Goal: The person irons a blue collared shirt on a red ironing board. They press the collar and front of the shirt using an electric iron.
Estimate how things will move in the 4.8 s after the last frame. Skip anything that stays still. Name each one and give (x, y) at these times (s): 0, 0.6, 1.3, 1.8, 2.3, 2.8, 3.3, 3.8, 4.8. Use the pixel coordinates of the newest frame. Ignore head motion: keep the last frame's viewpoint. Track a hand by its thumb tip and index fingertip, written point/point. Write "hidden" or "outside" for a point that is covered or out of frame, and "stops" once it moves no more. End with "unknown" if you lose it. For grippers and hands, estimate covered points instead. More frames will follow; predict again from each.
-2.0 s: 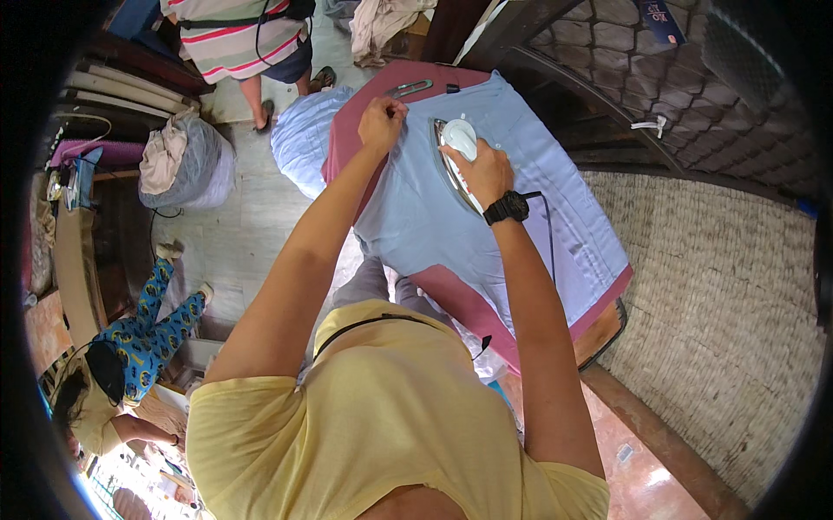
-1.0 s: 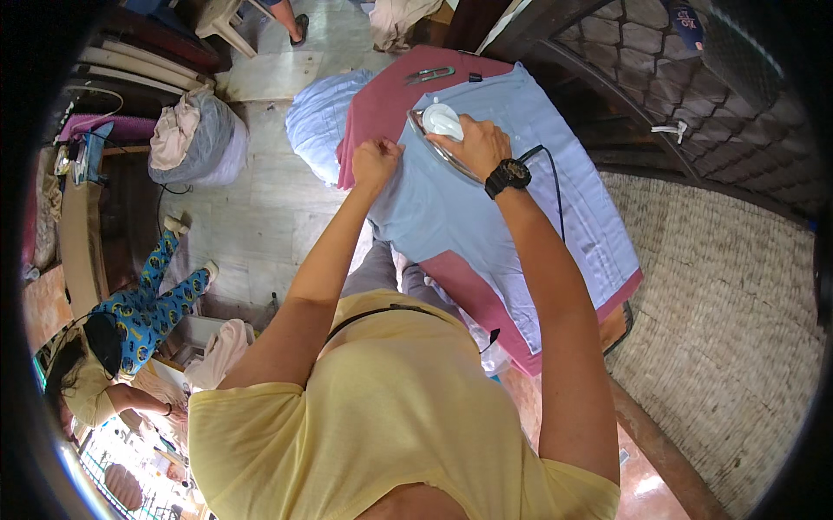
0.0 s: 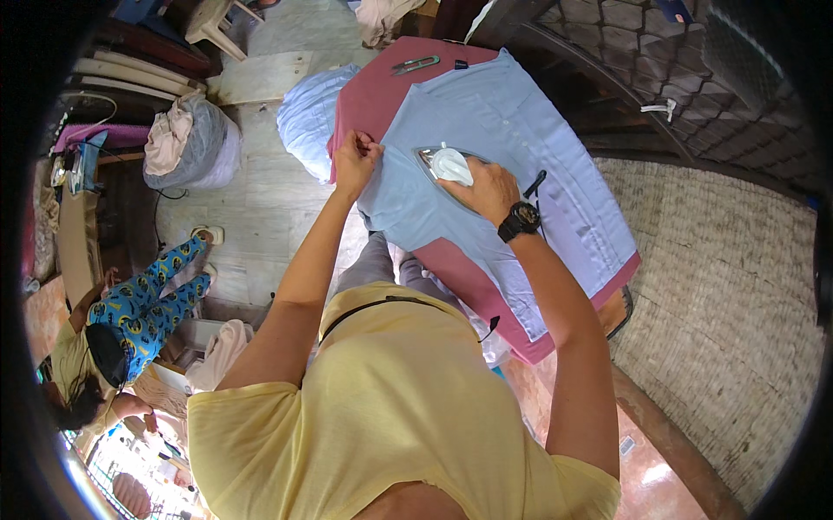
white electric iron: (463, 177) (498, 197) (560, 267) (485, 241) (519, 264) (547, 292) (524, 290) (486, 262) (546, 278)
light blue collared shirt: (492, 188) (502, 205) (529, 215) (521, 202) (509, 209) (514, 212) (514, 217) (517, 216) (523, 215)
left hand: (379, 145)/(369, 144) (388, 140)/(373, 135) (416, 239)/(438, 229) (406, 241)/(417, 233) (421, 233)/(425, 232) (420, 210)/(415, 219) (417, 210)/(411, 222) (416, 208)/(409, 222) (430, 214)/(420, 223)
right hand: (439, 178)/(462, 164) (483, 204)/(505, 190) (546, 265)/(562, 258) (460, 255)/(479, 231) (500, 272)/(516, 253) (534, 296)/(551, 284) (508, 302)/(525, 286) (460, 273)/(480, 257) (541, 279)/(542, 282)

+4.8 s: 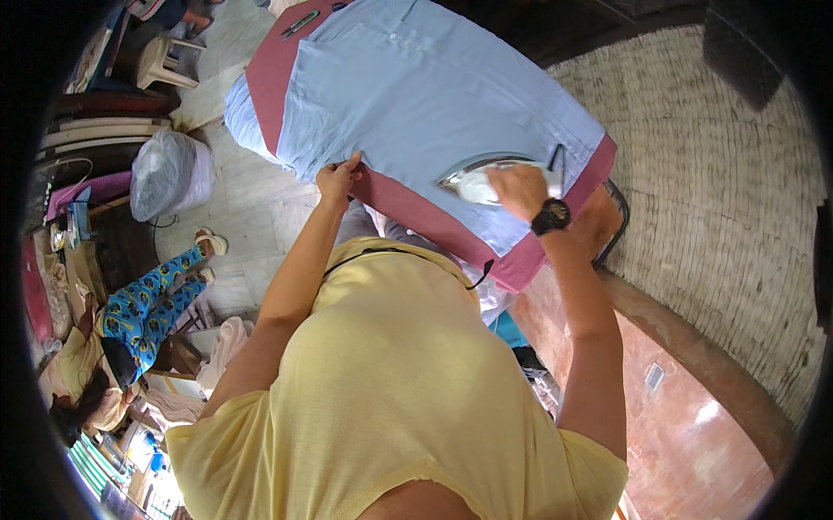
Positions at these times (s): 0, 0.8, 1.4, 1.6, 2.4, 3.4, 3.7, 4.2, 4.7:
white electric iron: (492, 179) (502, 200) (545, 213) (542, 223) (534, 235) (411, 173) (411, 176) (367, 130) (381, 120)
light blue collared shirt: (433, 114) (435, 122) (439, 122) (441, 123) (441, 122) (411, 98) (406, 95) (410, 92) (420, 92)
left hand: (354, 151)/(349, 163) (352, 152)/(346, 163) (352, 152)/(346, 161) (352, 152)/(346, 160) (352, 154)/(346, 162) (289, 123)/(285, 126) (300, 89)/(288, 97) (295, 89)/(286, 98) (297, 80)/(284, 87)
right hand: (483, 181)/(491, 186) (499, 195)/(503, 201) (541, 210)/(548, 217) (534, 225)/(542, 230) (530, 240)/(537, 245) (383, 189)/(399, 174) (388, 190)/(406, 175) (348, 126)/(375, 130) (357, 123)/(385, 117)

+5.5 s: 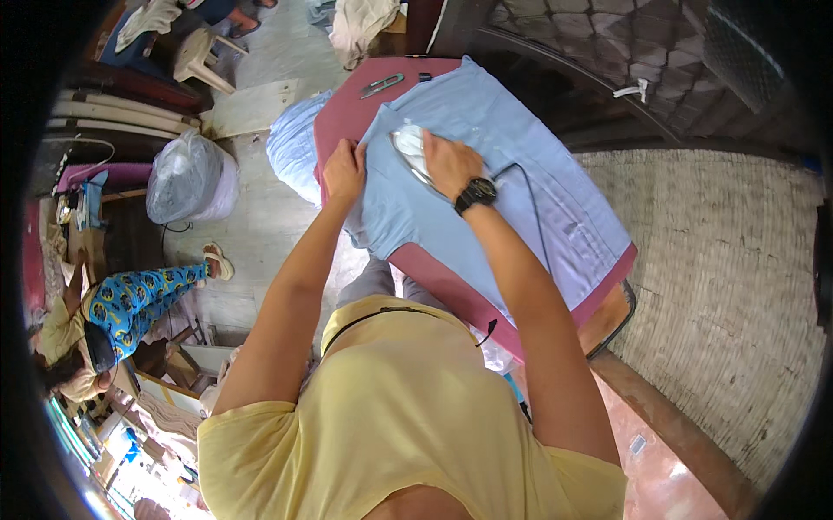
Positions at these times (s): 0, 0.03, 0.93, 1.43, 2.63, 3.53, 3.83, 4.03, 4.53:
white electric iron: (423, 157) (419, 152) (468, 179) (426, 147) (556, 269) (537, 344) (567, 315) (577, 329) (595, 325)
light blue collared shirt: (488, 195) (490, 196) (486, 192) (476, 193) (487, 196) (487, 196) (487, 196) (487, 196) (466, 180)
left hand: (365, 142)/(355, 146) (363, 142)/(355, 145) (397, 140)/(400, 120) (380, 139)/(388, 117) (437, 181)/(446, 157) unknown
right hand: (427, 135)/(432, 147) (422, 130)/(427, 144) (455, 170)/(475, 174) (407, 138)/(435, 141) (557, 267)/(565, 260) (543, 341)/(545, 338) (581, 303)/(582, 312) (598, 313)/(595, 323) (617, 311)/(613, 320)

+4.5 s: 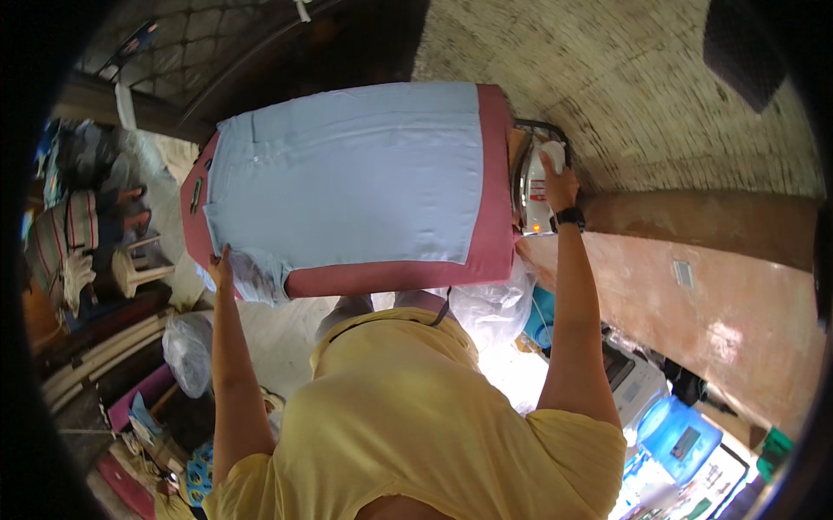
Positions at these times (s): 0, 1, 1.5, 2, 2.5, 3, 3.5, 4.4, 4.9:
light blue collared shirt: (345, 179) (345, 177) (299, 74) (223, 196) (337, 268) (333, 225) (342, 215) (345, 216) (351, 217)
left hand: (227, 244)/(222, 253) (250, 281)/(243, 274) (117, 128)/(129, 118) (83, 321)/(88, 293) (273, 381)/(275, 386) (234, 293)/(226, 288) (223, 210)/(216, 215) (267, 132)/(263, 128) (289, 144)/(285, 134)
right hand: (542, 154)/(557, 165) (463, 230)/(475, 230) (549, 21)/(540, 9) (677, 205)/(679, 165) (490, 349)/(487, 339) (471, 221)/(484, 216) (479, 175)/(486, 177) (465, 141)/(467, 139) (459, 130)/(466, 124)

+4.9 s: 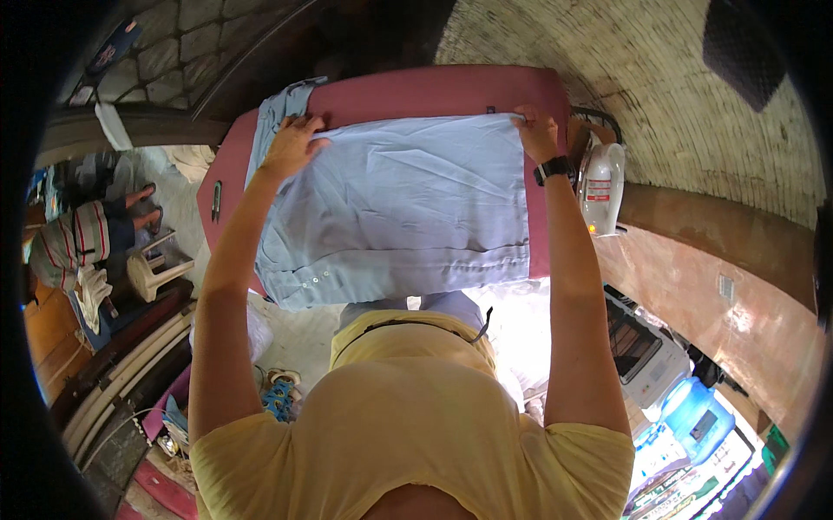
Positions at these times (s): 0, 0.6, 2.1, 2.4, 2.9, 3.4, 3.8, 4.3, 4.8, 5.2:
white electric iron: (600, 186) (600, 186) (600, 186) (600, 186) (600, 186) (600, 186) (600, 186) (600, 186) (595, 182) (528, 173)
light blue collared shirt: (397, 208) (405, 207) (399, 202) (398, 200) (397, 200) (388, 206) (399, 205) (413, 197) (429, 193) (425, 196)
left hand: (322, 133)/(316, 122) (485, 101)/(476, 84) (313, 137)/(303, 130) (309, 123)/(293, 117) (314, 117)/(295, 108) (251, 187)/(243, 181) (275, 148)/(263, 139) (421, 90)/(414, 81) (517, 107)/(507, 95) (521, 104)/(506, 93)
right hand: (513, 115)/(519, 108) (515, 210)/(531, 200) (487, 145)/(493, 120) (494, 136)/(502, 114) (522, 98)/(532, 92) (499, 133)/(499, 110) (509, 118)/(512, 98) (533, 170)/(547, 161) (605, 162)/(609, 167) (529, 165)/(552, 170)

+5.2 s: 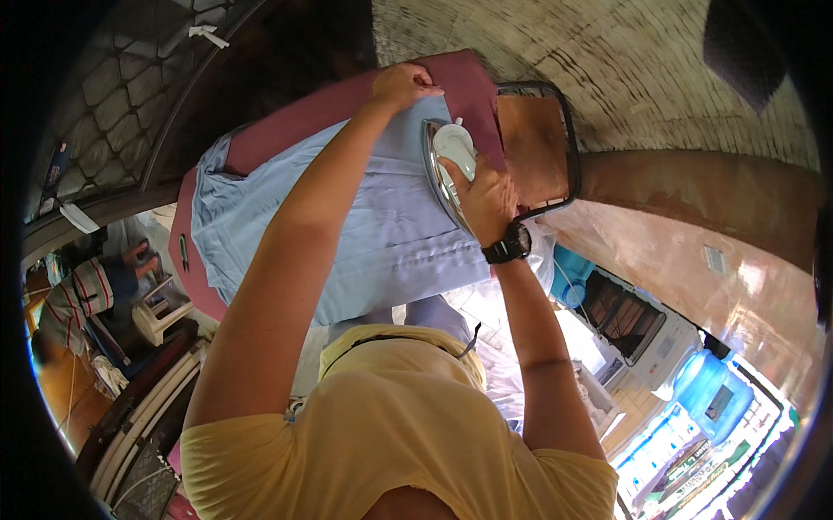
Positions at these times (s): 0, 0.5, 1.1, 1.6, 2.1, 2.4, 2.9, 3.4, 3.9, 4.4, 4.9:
white electric iron: (454, 169) (449, 139) (452, 152) (395, 142) (335, 147) (279, 160) (262, 165) (370, 150) (262, 211) (313, 222) (334, 219)
light blue collared shirt: (358, 214) (343, 215) (341, 222) (324, 231) (306, 235) (302, 232) (301, 235) (312, 233) (318, 236) (317, 233) (323, 230)
left hand: (442, 95)/(426, 87) (378, 108)/(365, 99) (380, 116)/(367, 107) (319, 119)/(319, 122) (243, 172)/(235, 174) (242, 168)/(231, 165) (209, 219)/(195, 216) (214, 230)/(203, 232) (232, 265)/(232, 255) (223, 267)/(216, 251) (226, 266)/(225, 255)
right hand: (447, 161)/(479, 159) (437, 120)/(471, 128) (437, 138)/(468, 140) (382, 149)/(415, 121) (331, 160)/(351, 122) (278, 172)/(300, 136) (258, 175)/(281, 140) (371, 161)/(384, 126) (259, 193)/(279, 186) (320, 210)/(324, 201) (341, 210)/(351, 205)

